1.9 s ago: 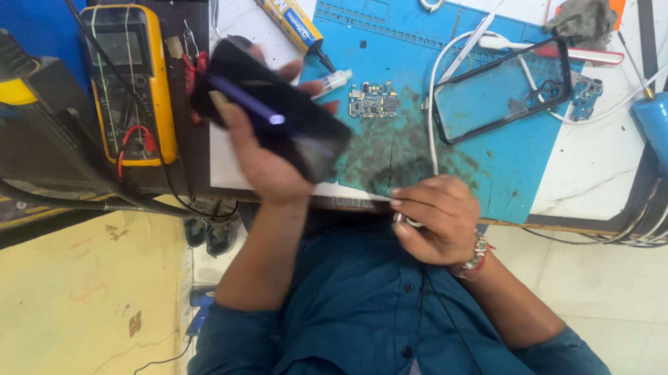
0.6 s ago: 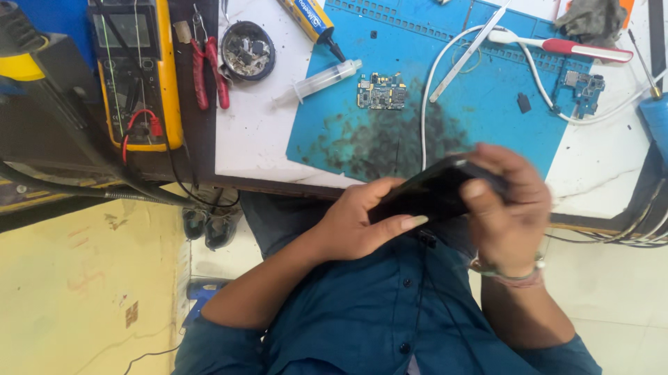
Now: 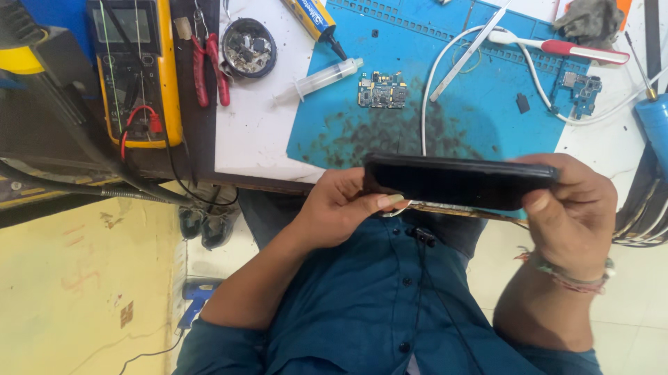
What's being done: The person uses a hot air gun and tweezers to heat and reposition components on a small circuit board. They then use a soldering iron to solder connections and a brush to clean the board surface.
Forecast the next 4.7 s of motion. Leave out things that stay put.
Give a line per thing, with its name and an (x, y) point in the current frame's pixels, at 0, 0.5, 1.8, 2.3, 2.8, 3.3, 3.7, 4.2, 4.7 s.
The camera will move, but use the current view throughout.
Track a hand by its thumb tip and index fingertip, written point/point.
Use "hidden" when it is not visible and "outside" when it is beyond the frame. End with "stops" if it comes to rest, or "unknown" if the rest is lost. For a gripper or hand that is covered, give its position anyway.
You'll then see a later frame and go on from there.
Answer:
white charging cable: (428, 83) (434, 79) (434, 79) (434, 79) (448, 76) (645, 194) (611, 188) stops
metal tweezers: (469, 53) (469, 53) (469, 53) (467, 58) (464, 82) (460, 110) (457, 135) (410, 136) (449, 167)
black and yellow hot air gun: (40, 89) (40, 89) (40, 89) (40, 89) (40, 89) (40, 89) (40, 89) (40, 89) (101, 84)
small circuit board: (382, 92) (382, 92) (382, 92) (382, 92) (382, 92) (382, 92) (382, 92) (376, 118) (383, 108)
left hand: (387, 199)/(403, 188) (381, 177)/(386, 150) (374, 112)/(374, 65) (386, 109)/(381, 75) (436, 169)/(434, 159) (592, 259)/(606, 246) (357, 171)/(350, 151) (174, 164)/(105, 161) (153, 137)/(141, 135)
right hand: (526, 186)/(518, 161) (490, 135)/(495, 107) (505, 77)/(502, 38) (521, 53)/(504, 38) (629, 49)/(619, 41) outside (423, 149)/(432, 102) (397, 137)/(389, 111) (415, 159)/(425, 130)

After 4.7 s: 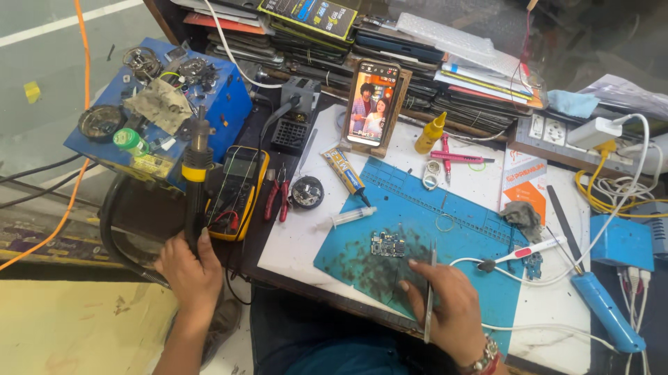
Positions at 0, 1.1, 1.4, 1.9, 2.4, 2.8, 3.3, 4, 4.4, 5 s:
metal tweezers: (430, 294) (415, 282) (486, 306) (477, 260) (411, 264) (405, 253) (420, 246) (429, 250) (435, 262) (413, 253)
black and yellow hot air gun: (194, 193) (385, 281) (332, 284) (314, 287) (343, 241) (329, 222) (353, 196) (365, 199) stops
small circuit board: (387, 245) (387, 245) (387, 245) (387, 245) (382, 239) (377, 235) (386, 231) (386, 231) (386, 231) (387, 244)
left hand: (206, 235)/(195, 232) (393, 331)/(378, 275) (320, 275)/(328, 269) (309, 263)/(313, 252) (372, 243)/(356, 254) (349, 210)/(342, 221) (376, 185)/(371, 197) (388, 195)/(388, 205) (386, 200)/(387, 214) (388, 204)/(389, 214)
right hand: (406, 286)/(414, 264) (387, 282)/(395, 272) (470, 292)/(484, 274) (460, 254)/(458, 247) (393, 262)/(394, 248) (388, 255)/(391, 242) (403, 248)/(400, 238) (415, 251)/(418, 232) (413, 259)/(410, 249) (393, 260)/(397, 240)

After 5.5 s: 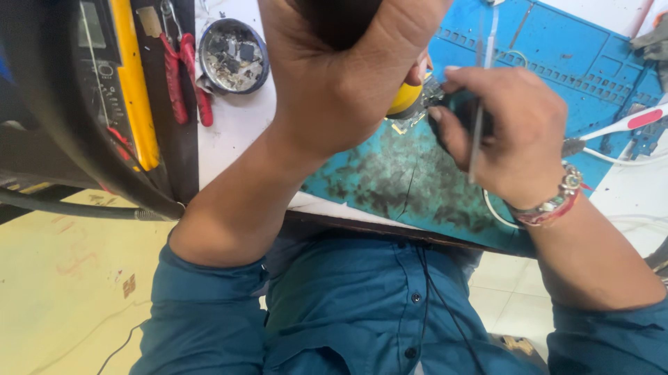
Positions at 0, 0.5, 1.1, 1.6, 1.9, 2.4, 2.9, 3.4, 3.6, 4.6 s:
metal tweezers: (481, 99) (558, 90) (528, 138) (502, 150) (499, 148) (497, 148) (496, 151) (499, 150) stops
black and yellow hot air gun: (355, 23) (365, 24) (358, 28) (361, 41) (362, 41) (364, 41) (361, 44) (364, 39) stops
small circuit board: (420, 108) (413, 122) stops
left hand: outside/(425, 38) outside/(448, 37) (434, 3)/(431, 46) (436, 17)/(433, 55) (440, 17)/(429, 67) (438, 18)/(431, 63) (438, 19)/(433, 61) (443, 13)/(435, 63) stops
right hand: (442, 108)/(453, 76) (526, 87)/(538, 33) (473, 132)/(478, 115) (447, 139)/(453, 122) (444, 136)/(453, 119) (442, 136)/(450, 118) (442, 139)/(450, 121) (444, 138)/(451, 121) stops

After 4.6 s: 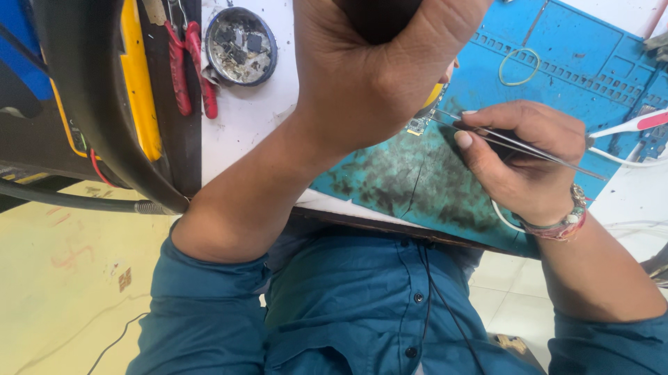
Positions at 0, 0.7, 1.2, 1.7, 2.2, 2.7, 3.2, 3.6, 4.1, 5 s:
metal tweezers: (518, 145) (516, 144) (520, 142) (519, 144) (523, 140) (516, 138) (509, 139) (507, 141) (507, 141) (537, 121)
black and yellow hot air gun: (383, 21) (384, 15) (388, 5) (375, 3) (382, 6) (374, 1) outside stops
left hand: outside/(459, 52) outside/(471, 30) outside/(476, 19) outside/(454, 28) outside/(437, 16) outside/(432, 13) outside/(426, 12) outside/(430, 9) stops
right hand: (460, 130)/(469, 116) (461, 132)/(470, 118) (464, 129)/(471, 114) (464, 130)/(471, 117) (468, 128)/(475, 115) (465, 130)/(474, 114) (462, 132)/(468, 116) (460, 136)/(467, 118) (462, 133)/(468, 117) (491, 107)/(499, 87)

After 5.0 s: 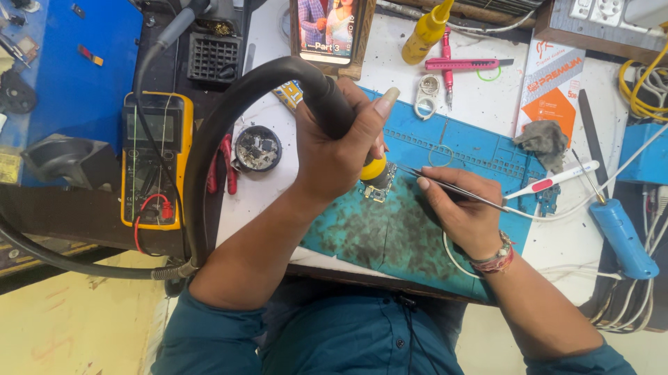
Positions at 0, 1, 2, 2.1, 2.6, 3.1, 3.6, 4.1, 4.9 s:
metal tweezers: (455, 189) (450, 191) (457, 194) (461, 195) (459, 201) (464, 198) (462, 194) (453, 205) (451, 206)
black and yellow hot air gun: (336, 120) (335, 127) (308, 207) (273, 262) (44, 188) (69, 200) stops
small circuit board: (380, 184) (380, 184) (380, 184) (380, 184) (380, 184) (380, 184) (380, 189) (375, 199) (374, 198)
left hand: (386, 103)/(369, 123) (379, 102)/(365, 122) (289, 190)/(299, 194) (191, 301)/(245, 267) outside/(50, 196) (111, 271)/(170, 243) (387, 218)/(378, 180) (381, 226)/(375, 196) (380, 224)/(374, 199)
right hand: (425, 183)/(426, 171) (420, 185)/(421, 176) (426, 189)/(428, 180) (428, 191)/(431, 181) (428, 198)/(431, 186) (430, 193)/(433, 180) (427, 193)/(426, 181) (421, 202)/(421, 191) (418, 204)/(418, 192)

